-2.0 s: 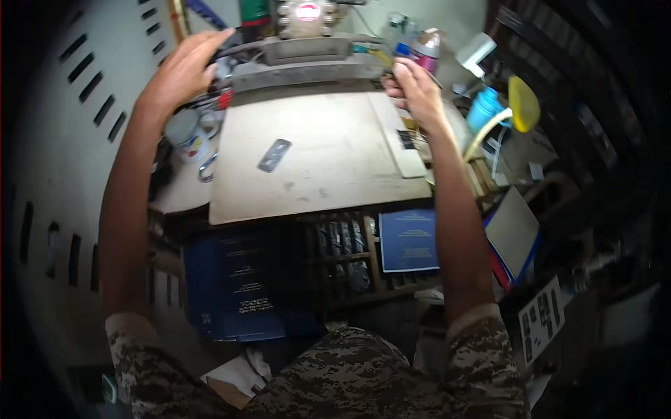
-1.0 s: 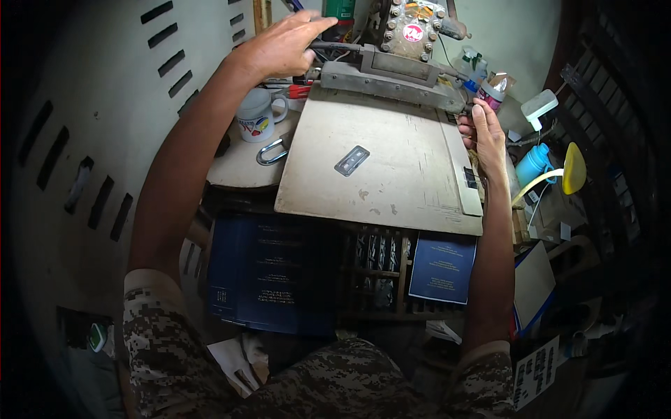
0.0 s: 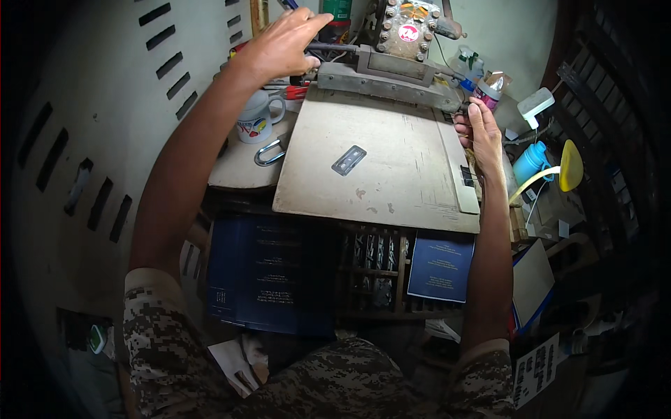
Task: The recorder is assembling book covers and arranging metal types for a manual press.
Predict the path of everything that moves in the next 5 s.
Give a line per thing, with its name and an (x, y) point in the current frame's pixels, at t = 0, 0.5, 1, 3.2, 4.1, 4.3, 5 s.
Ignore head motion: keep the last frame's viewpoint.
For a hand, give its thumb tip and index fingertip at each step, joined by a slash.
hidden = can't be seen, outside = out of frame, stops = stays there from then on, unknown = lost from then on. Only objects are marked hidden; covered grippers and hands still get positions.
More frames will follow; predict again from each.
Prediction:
blue book cover with gold lettering: (267, 274) (267, 274) (267, 274) (267, 274) (267, 274) (267, 274) (263, 291)
left hand: (305, 50)/(323, 21) (302, 53)/(321, 22) (284, 44)/(293, 28) (323, 38)/(324, 30) (253, 99)/(240, 92) (228, 253)/(216, 239) (236, 334)/(235, 329)

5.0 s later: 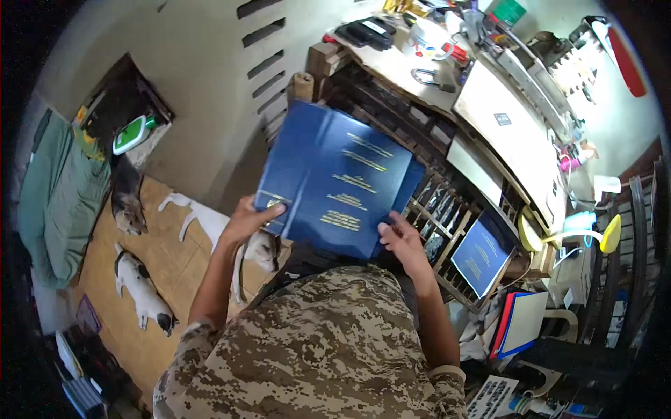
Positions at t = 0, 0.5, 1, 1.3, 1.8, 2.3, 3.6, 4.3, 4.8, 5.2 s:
blue book cover with gold lettering: (335, 183) (332, 189) (331, 193) (332, 192) (334, 191) (337, 192) (335, 197) (329, 154) (353, 125) (437, 99)
small flat razor blade: (502, 119) (491, 115) (440, 242) (432, 238) (425, 104) (443, 87) (443, 87) hidden hidden hidden
left hand: (279, 212)/(278, 208) (280, 208)/(280, 205) (278, 210)/(281, 210) (281, 214)/(283, 214) (283, 218)/(284, 217) (287, 220)/(290, 221) (288, 226)/(289, 226) (275, 216)/(278, 209) (275, 192)/(282, 184) (304, 177)/(296, 133)
right hand: (381, 226)/(387, 212) (471, 126)/(489, 108) (434, 247)/(436, 235) (427, 241)/(427, 233) (436, 107)/(429, 105) (431, 116)/(427, 109) (417, 108)/(433, 89) (408, 202)/(405, 185) (449, 183)/(448, 159) (535, 208)/(530, 181)

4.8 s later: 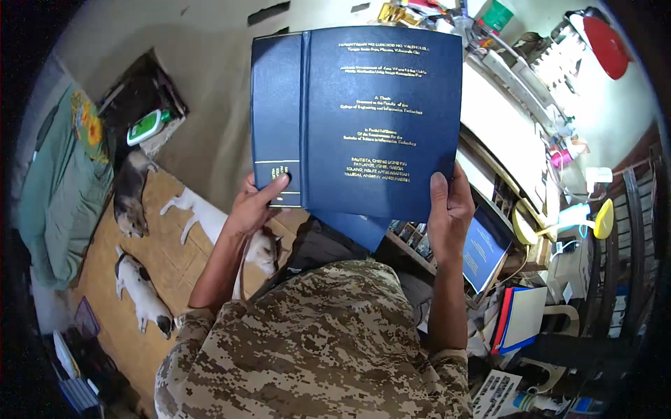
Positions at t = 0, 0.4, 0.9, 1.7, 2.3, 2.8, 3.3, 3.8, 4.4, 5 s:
blue book cover with gold lettering: (354, 124) (431, 99) (467, 102) (473, 103) (453, 101) (472, 64) (455, 88) (466, 103) (489, 95) (487, 107)
left hand: (282, 186)/(287, 178) (309, 172)/(302, 132) (323, 114)/(351, 85) (336, 109)/(359, 75) (359, 71)/(382, 54) (390, 89)/(386, 83) (408, 76)/(400, 59) (398, 121)/(406, 97) (454, 108)/(475, 103) (448, 114)/(466, 116)
right hand: (442, 174)/(441, 154) (524, 194)/(519, 172) (545, 221)/(546, 201) (541, 224)/(546, 205) (506, 220)/(524, 201) (543, 190)/(546, 173) (527, 197)/(532, 181) (521, 203)/(527, 184) (518, 183)/(527, 169) (544, 134)/(540, 128)

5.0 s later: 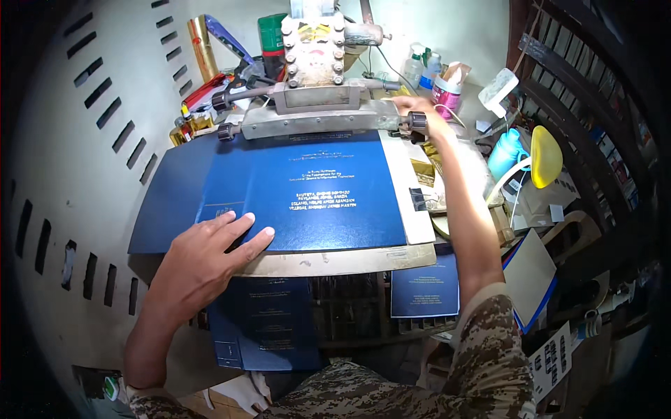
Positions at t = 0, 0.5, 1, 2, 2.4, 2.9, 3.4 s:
blue book cover with gold lettering: (278, 194) (269, 193) (270, 195) (260, 194) (255, 195) (253, 197) (247, 199)
left hand: (240, 255)/(261, 234) (328, 234)/(335, 204) (316, 188)/(310, 152) (321, 222)/(293, 172) (328, 221)/(299, 171) stops
right hand: (398, 108)/(392, 104) (393, 119)/(385, 120) (382, 113)/(385, 117) (387, 109)/(387, 115) (427, 116)/(424, 120) (412, 129)/(407, 121) (341, 364)/(340, 361)

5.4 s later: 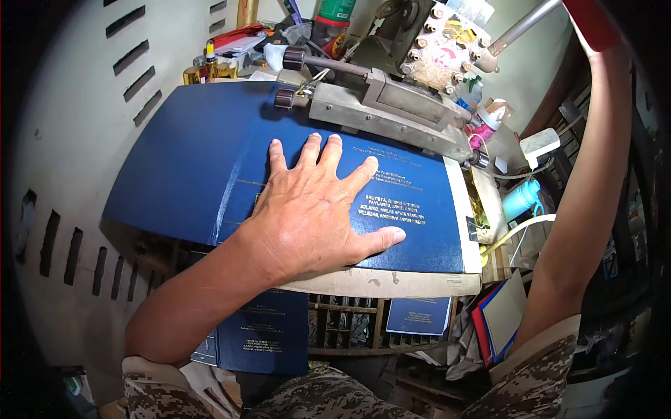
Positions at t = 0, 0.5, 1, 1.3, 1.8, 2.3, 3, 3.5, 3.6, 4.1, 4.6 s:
blue book cover with gold lettering: hidden hidden (289, 173) (288, 173) (287, 175) (282, 193) (257, 271) stops

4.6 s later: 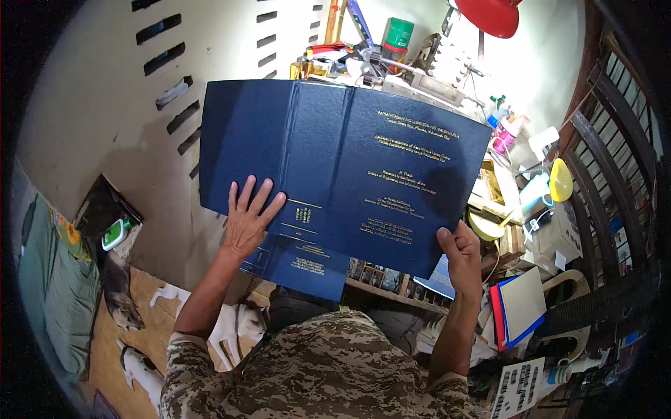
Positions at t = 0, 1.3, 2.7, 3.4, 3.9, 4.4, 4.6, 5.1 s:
blue book cover with gold lettering: (335, 172) (335, 174) (337, 172) (337, 176) (341, 173) (354, 139) (363, 138) (378, 127)
left hand: (263, 213)/(285, 196) (270, 214)/(282, 195) (267, 212)/(283, 194) (269, 213)/(284, 195) (269, 209)/(283, 185) (286, 155)/(309, 126) (321, 171)/(348, 147) (354, 157)/(376, 145)
right hand: (441, 228)/(432, 224) (437, 232)/(427, 225) (437, 235)/(429, 226) (436, 234)/(426, 226) (444, 226)/(432, 219) (472, 225)/(454, 218) (473, 241)/(458, 233) (495, 222)/(486, 212)

